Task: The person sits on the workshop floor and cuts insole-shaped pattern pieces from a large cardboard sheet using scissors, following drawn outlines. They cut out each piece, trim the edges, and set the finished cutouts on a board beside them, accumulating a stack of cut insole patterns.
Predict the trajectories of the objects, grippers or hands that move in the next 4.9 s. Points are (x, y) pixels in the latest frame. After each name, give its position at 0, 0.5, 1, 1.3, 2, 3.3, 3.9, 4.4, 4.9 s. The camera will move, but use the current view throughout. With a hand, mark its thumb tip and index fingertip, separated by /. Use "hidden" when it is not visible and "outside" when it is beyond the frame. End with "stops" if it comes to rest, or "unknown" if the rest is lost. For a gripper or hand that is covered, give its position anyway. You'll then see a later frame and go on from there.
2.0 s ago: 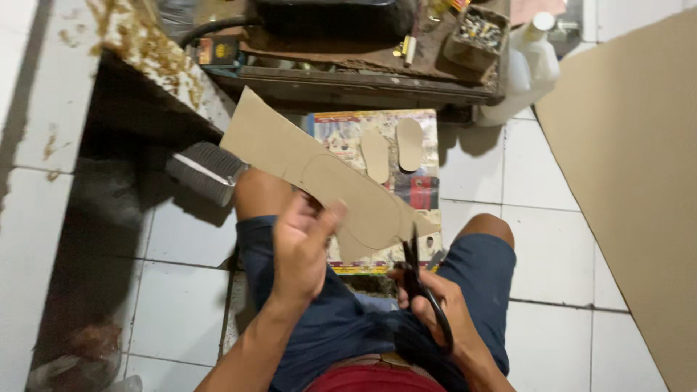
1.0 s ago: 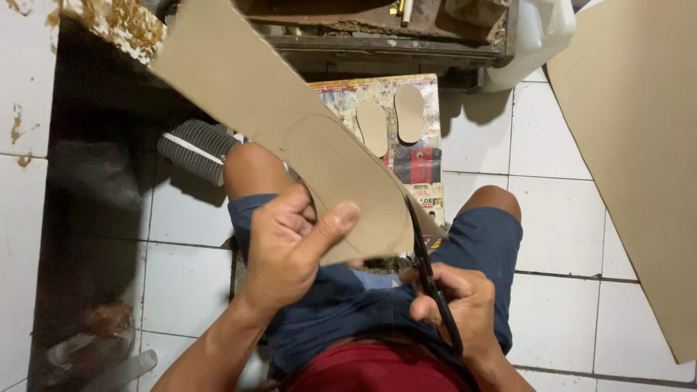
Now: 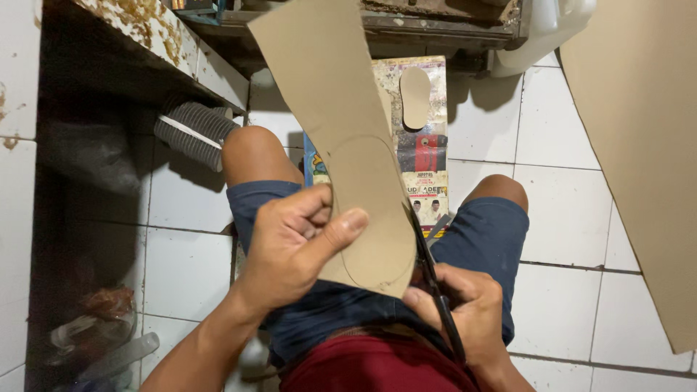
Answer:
black scissors: (429, 277) (429, 286) (436, 293) (439, 294) (430, 293) (435, 305) (426, 272) (426, 280) (425, 281)
cardboard insole piece with grey back: (365, 201) (373, 219) (381, 246) (391, 264) (388, 284) (335, 309) (332, 253) (329, 257) (323, 261)
left hand: (359, 218)/(369, 209) (366, 231)/(375, 224) (376, 243)/(380, 248) (385, 253)/(391, 256) (383, 263)/(380, 274) (360, 268)/(334, 282) (377, 241)/(387, 264) (379, 247)/(383, 271) (382, 255)/(374, 289)
right hand: (410, 290)/(415, 282) (406, 290)/(415, 291) (404, 292)/(405, 277) (408, 294)/(405, 266) (403, 299)/(400, 275) (417, 327)/(416, 306) (410, 300)/(403, 268) (420, 318)/(404, 278) (420, 319)/(408, 288)

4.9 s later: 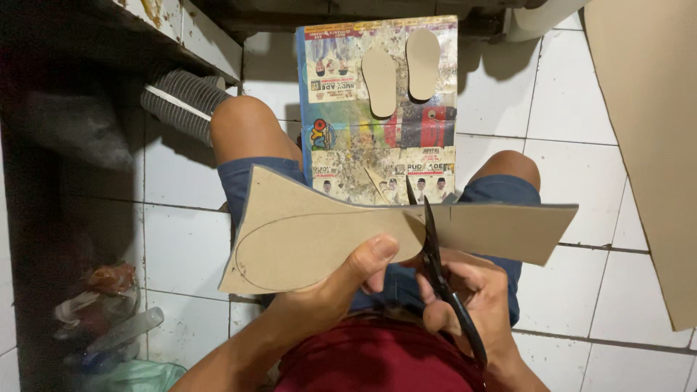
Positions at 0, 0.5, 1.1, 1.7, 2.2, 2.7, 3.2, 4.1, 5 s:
black scissors: (435, 266) (433, 268) (428, 266) (431, 272) (430, 272) (441, 280) (448, 280) (439, 273) (440, 274)
cardboard insole piece with grey back: (321, 245) (315, 217) (332, 195) (342, 184) (345, 180) (377, 212) (397, 236) (399, 272) (375, 294)
left hand: (389, 239)/(379, 276) (374, 240)/(364, 266) (371, 222)/(369, 215) (371, 214)/(370, 221) (368, 215)/(366, 213) (380, 229)/(383, 245) (380, 222)/(386, 229) (390, 242)/(400, 249) (383, 264)/(384, 269)
right hand: (430, 309)/(415, 271) (438, 319)/(429, 259) (435, 305)/(403, 266) (431, 310)/(403, 263) (418, 321)/(415, 284) (413, 294)/(413, 279) (423, 293)/(424, 273) (414, 285)/(409, 268) (421, 305)/(424, 291)

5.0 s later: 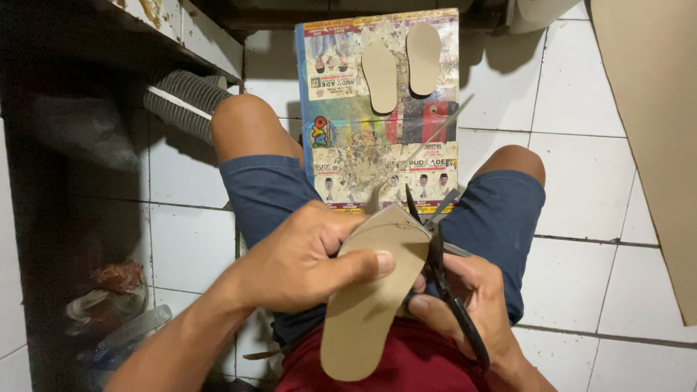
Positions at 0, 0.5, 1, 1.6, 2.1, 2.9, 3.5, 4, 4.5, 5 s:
black scissors: (438, 272) (435, 260) (439, 267) (436, 273) (431, 272) (434, 273) (473, 220) (504, 251) (437, 248) (484, 225)
cardboard insole piece with grey back: (370, 294) (340, 224) (340, 235) (334, 237) (331, 234) (320, 210) (414, 196) (417, 181) (424, 187) (445, 186)
cardboard offcut scrap: hidden hidden hidden hidden hidden (459, 173) (367, 170) stops
left hand: (377, 263)/(380, 268) (387, 234)/(400, 239) (373, 228)/(383, 240) (370, 238)/(374, 256) (369, 240)/(372, 249) (348, 229)/(336, 240) (384, 201)/(400, 174) (410, 210)/(415, 187) (411, 214)/(416, 204) (433, 216)/(440, 196)
right hand: (418, 304)/(421, 290) (419, 290)/(402, 253) (432, 307)/(409, 263) (436, 319)/(412, 277) (430, 315)/(415, 285) (420, 312)/(431, 289) (423, 237)/(430, 232) (442, 239)/(468, 214) (434, 255)/(443, 225) (440, 237)/(445, 220)

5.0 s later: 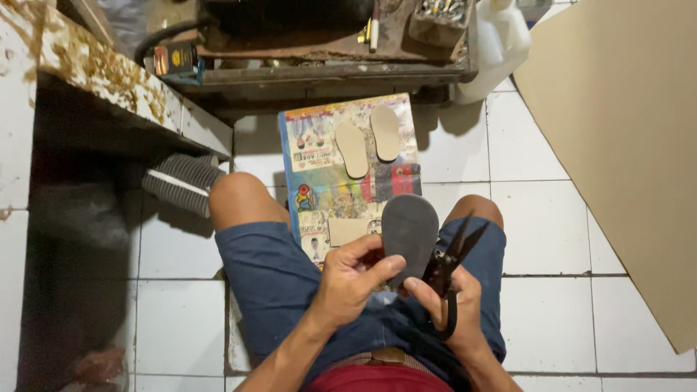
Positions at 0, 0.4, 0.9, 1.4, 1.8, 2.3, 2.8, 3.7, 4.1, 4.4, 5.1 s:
black scissors: (446, 268) (436, 272) (448, 269) (447, 283) (443, 275) (429, 297) (438, 293) (479, 235) (420, 226) (485, 231) (566, 308)
cardboard insole piece with grey back: (408, 237) (400, 260) (409, 278) (397, 263) (384, 247) (393, 267) (374, 294) (435, 199) (350, 142) stops
cardboard offcut scrap: (348, 231) (348, 231) (348, 231) (348, 231) (348, 231) (348, 231) (348, 231) (348, 231) (345, 227) (380, 228) (540, 277)
left hand: (399, 263)/(404, 246) (391, 248)/(397, 233) (382, 288)/(396, 271) (366, 281)/(374, 253) (377, 271)/(385, 254) (381, 262)/(386, 252) (371, 282)/(374, 277) (348, 244)/(356, 235) (360, 250)/(357, 233) (385, 232)/(393, 212) (452, 252)/(461, 236)
right hand: (411, 281)/(414, 266) (414, 282)/(403, 288) (468, 275)/(411, 276) (416, 298)/(413, 289) (410, 289)/(408, 273) (402, 288)/(395, 292) (430, 338)/(422, 286) (442, 227)/(436, 231) (404, 228)/(410, 228) (463, 232)/(459, 235) (545, 293)/(545, 277)

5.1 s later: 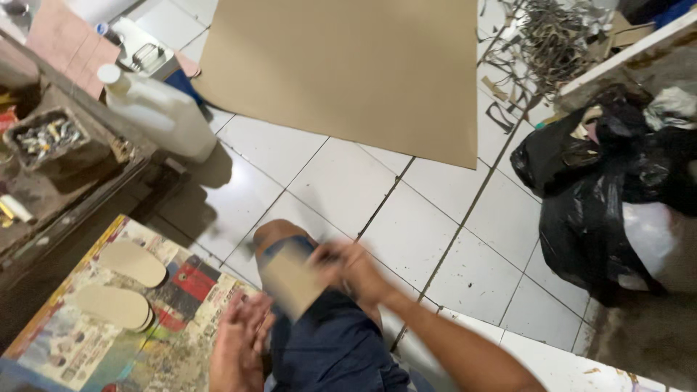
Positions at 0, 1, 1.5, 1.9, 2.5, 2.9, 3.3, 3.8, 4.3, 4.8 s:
black scissors: (342, 267) (171, 375) outside outside outside (103, 288) (166, 353) outside outside (201, 361)
tan cardboard insole cutout: hidden hidden hidden hidden outside (108, 253) (120, 263) stops
left hand: (241, 318)/(244, 292) outside unknown
right hand: (321, 272)/(313, 261) outside outside outside outside (94, 310)/(110, 313) (155, 379)/(183, 368) outside outside (203, 379)/(205, 391)

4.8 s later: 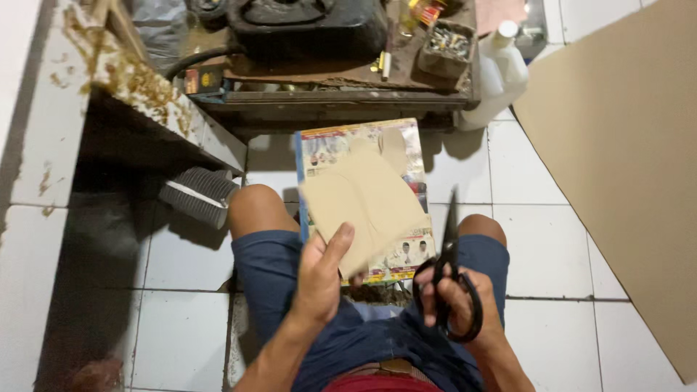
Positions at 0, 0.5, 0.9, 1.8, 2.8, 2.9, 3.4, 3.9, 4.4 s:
black scissors: (448, 267) (415, 294) (410, 300) (413, 316) (414, 326) (414, 319) stops
square cardboard with two insole outlines: (362, 207) (371, 195) (365, 202) (367, 233) (365, 243) (361, 242) (369, 255) (369, 255) (379, 265)
left hand: (348, 227)/(366, 236) (370, 246)/(385, 260) (367, 257)/(377, 277) (360, 274)/(369, 288) (360, 277)/(371, 301) (350, 271)/(360, 280) (353, 273)/(362, 281) (347, 262)/(359, 274) (361, 262)/(374, 273)
right hand: (444, 279)/(424, 285) (416, 315)/(388, 280) (403, 329)/(388, 295) (393, 331)/(391, 314) (393, 330)/(401, 324) (399, 337)/(407, 341) (392, 326)/(390, 305) (395, 332)/(404, 314) (393, 331)/(397, 300)

